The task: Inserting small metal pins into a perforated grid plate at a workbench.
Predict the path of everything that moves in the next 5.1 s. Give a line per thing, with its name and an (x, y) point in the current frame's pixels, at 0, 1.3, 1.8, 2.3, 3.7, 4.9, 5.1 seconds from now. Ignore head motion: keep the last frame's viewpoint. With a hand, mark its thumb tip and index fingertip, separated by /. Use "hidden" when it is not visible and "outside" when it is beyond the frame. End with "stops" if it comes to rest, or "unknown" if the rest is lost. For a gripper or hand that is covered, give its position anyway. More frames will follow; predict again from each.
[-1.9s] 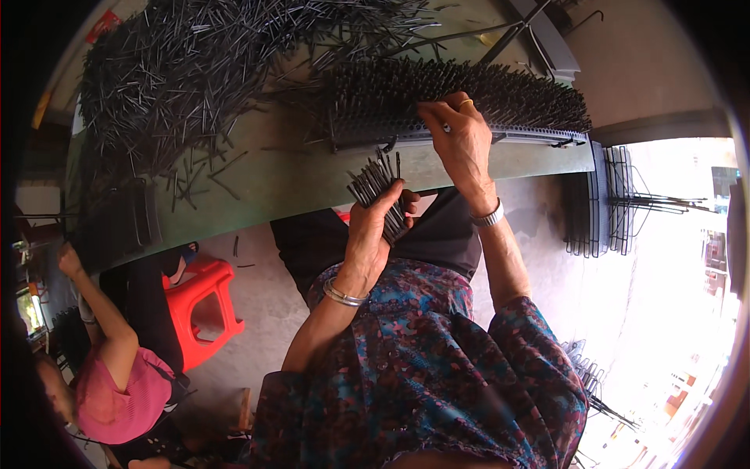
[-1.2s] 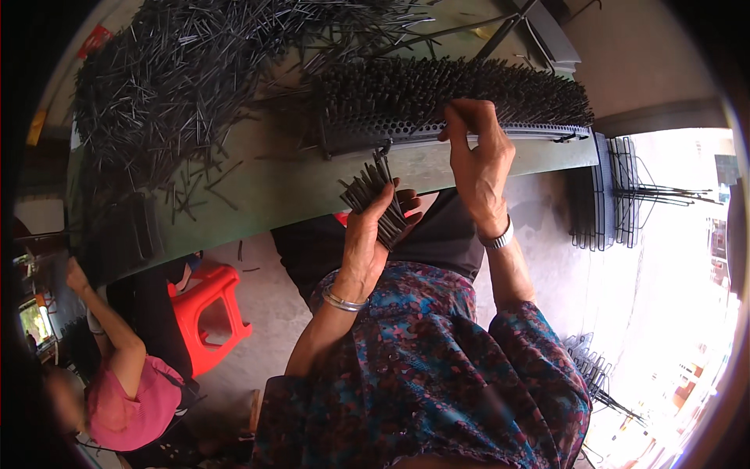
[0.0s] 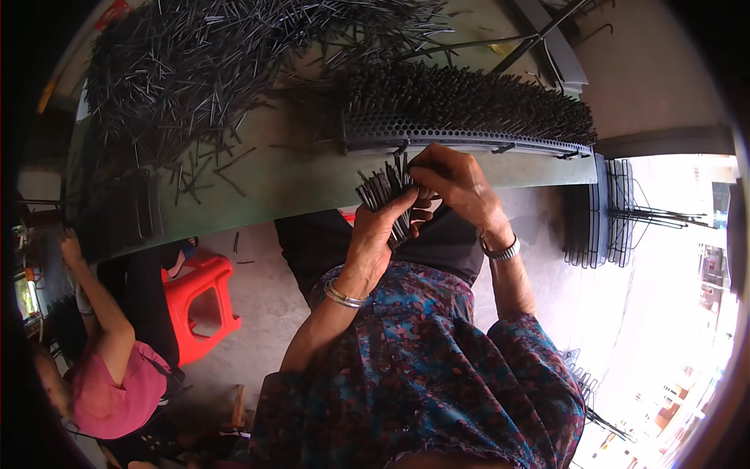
bundle of dark metal pins: (388, 193) (369, 184) (370, 187) (373, 185) (381, 191) stops
left hand: (412, 188)/(416, 185) (388, 170)/(397, 171) (387, 176)/(395, 177) (392, 176)/(398, 180) (406, 185)/(408, 183) (400, 180)/(409, 178) (399, 181)/(407, 183)
right hand: (416, 172)/(412, 170) (417, 96)/(419, 91) (423, 96)/(425, 94) (430, 109)/(427, 102) (416, 155)/(415, 153) (461, 111)/(463, 107) (456, 111)/(459, 106)

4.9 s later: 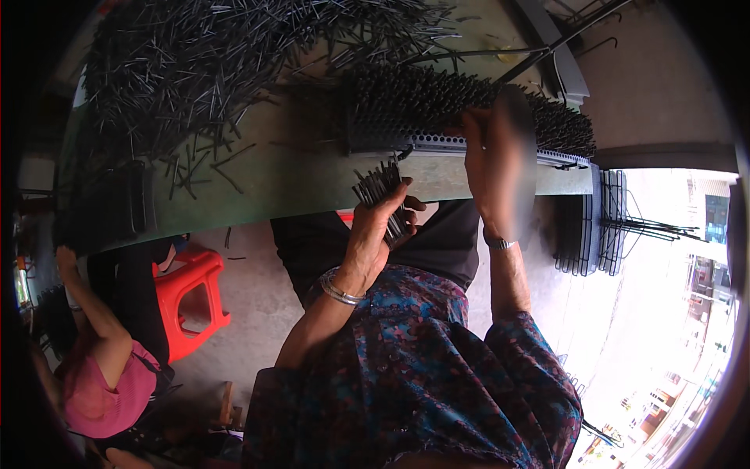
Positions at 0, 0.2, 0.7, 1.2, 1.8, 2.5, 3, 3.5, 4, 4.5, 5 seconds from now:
right hand: (470, 119)/(471, 115) (464, 119)/(467, 114) (446, 118)/(447, 113) (412, 158)/(411, 147) (421, 162)/(416, 159) (451, 101)/(451, 99) (446, 103)/(449, 96) (422, 108)/(423, 96) (407, 173)/(403, 168) (422, 161)/(418, 159) (461, 114)/(464, 108)

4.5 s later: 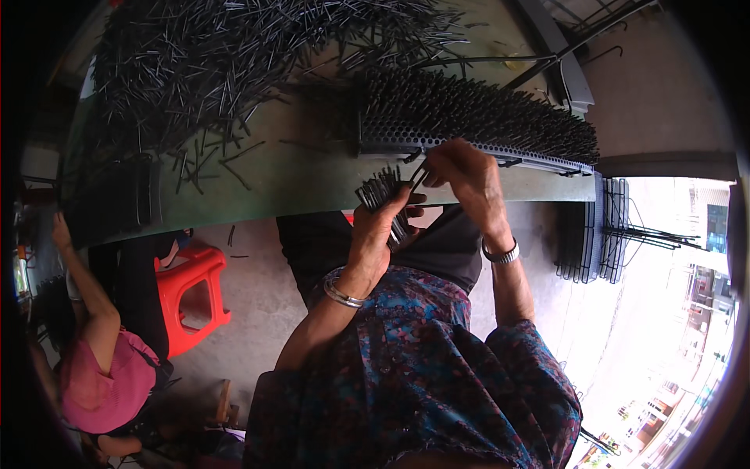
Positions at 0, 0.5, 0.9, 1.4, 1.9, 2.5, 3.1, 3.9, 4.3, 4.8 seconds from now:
left hand: (407, 188)/(410, 187) (399, 189)/(408, 179) (404, 188)/(414, 183) (401, 185)/(410, 187) (404, 188)/(409, 190) (388, 183)/(394, 183) (391, 186)/(401, 181) (392, 185)/(403, 187) (395, 185)/(405, 187) (403, 185)/(409, 188)
right hand: (429, 164)/(426, 162) (468, 119)/(471, 112) (459, 122)/(460, 118) (443, 127)/(445, 116) (410, 173)/(409, 170) (440, 140)/(441, 138) (443, 107)/(448, 104) (420, 103)/(425, 99) (425, 111)/(431, 104) (412, 166)/(408, 165)

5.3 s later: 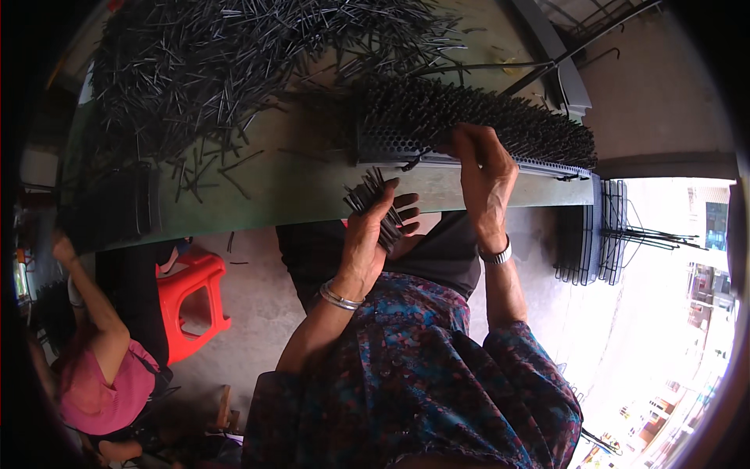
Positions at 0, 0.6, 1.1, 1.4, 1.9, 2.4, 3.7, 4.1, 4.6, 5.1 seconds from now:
left hand: (388, 188)/(398, 183) (392, 194)/(403, 191) (396, 194)/(407, 193) (393, 196)/(404, 194) (404, 197)/(410, 198) (393, 190)/(404, 188) (391, 189)/(403, 189) (392, 188)/(403, 191) (403, 196)/(411, 200) (390, 191)/(405, 187)
right hand: (462, 135)/(461, 128) (451, 127)/(450, 120) (431, 129)/(432, 119) (437, 132)/(438, 123) (410, 177)/(407, 171) (432, 151)/(431, 150) (415, 116)/(415, 105) (420, 135)/(422, 119) (411, 181)/(405, 181) (449, 129)/(450, 123)

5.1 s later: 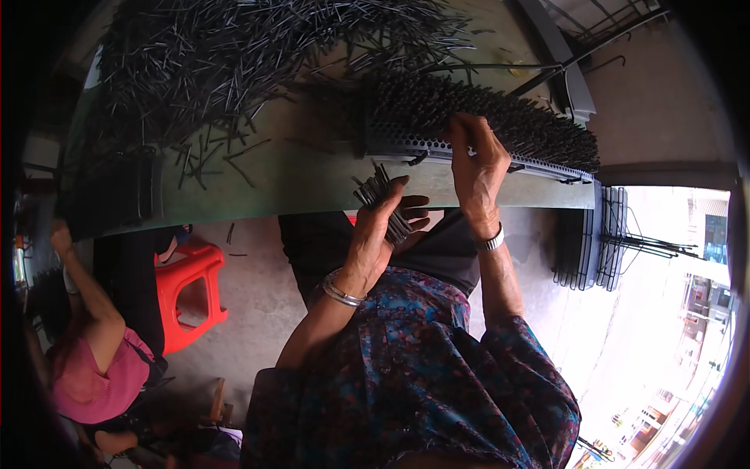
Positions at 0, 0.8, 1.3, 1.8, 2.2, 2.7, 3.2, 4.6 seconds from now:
left hand: (396, 184)/(410, 181) (395, 182)/(411, 185) (397, 184)/(412, 186) (406, 192)/(415, 197) (409, 190)/(425, 196) (380, 181)/(395, 180) (385, 182)/(403, 185) (397, 181)/(418, 188)
right hand: (456, 125)/(458, 119) (432, 125)/(432, 121) (433, 132)/(435, 121) (404, 171)/(401, 175) (413, 167)/(411, 168) (442, 112)/(444, 107) (422, 111)/(423, 108) (408, 104)/(417, 99)

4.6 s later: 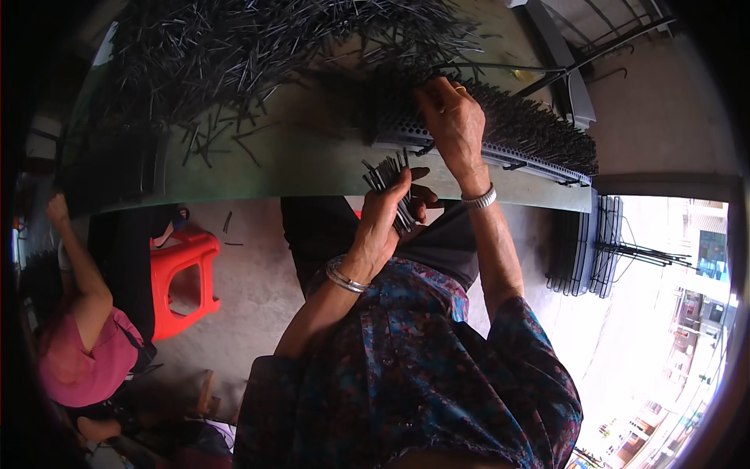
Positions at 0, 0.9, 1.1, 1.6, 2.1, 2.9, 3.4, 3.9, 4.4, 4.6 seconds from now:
left hand: (406, 168)/(425, 176) (401, 167)/(422, 176) (402, 167)/(422, 174) (401, 167)/(417, 173) (402, 172)/(419, 175) (398, 174)/(409, 188) (405, 175)/(423, 182) (411, 174)/(428, 175) stops
right hand: (420, 95)/(429, 91) (425, 99)/(427, 91) (418, 125)/(421, 110) (434, 142)/(430, 142) (456, 107)/(459, 106) (445, 113)/(447, 111) (435, 110)/(439, 106) stops

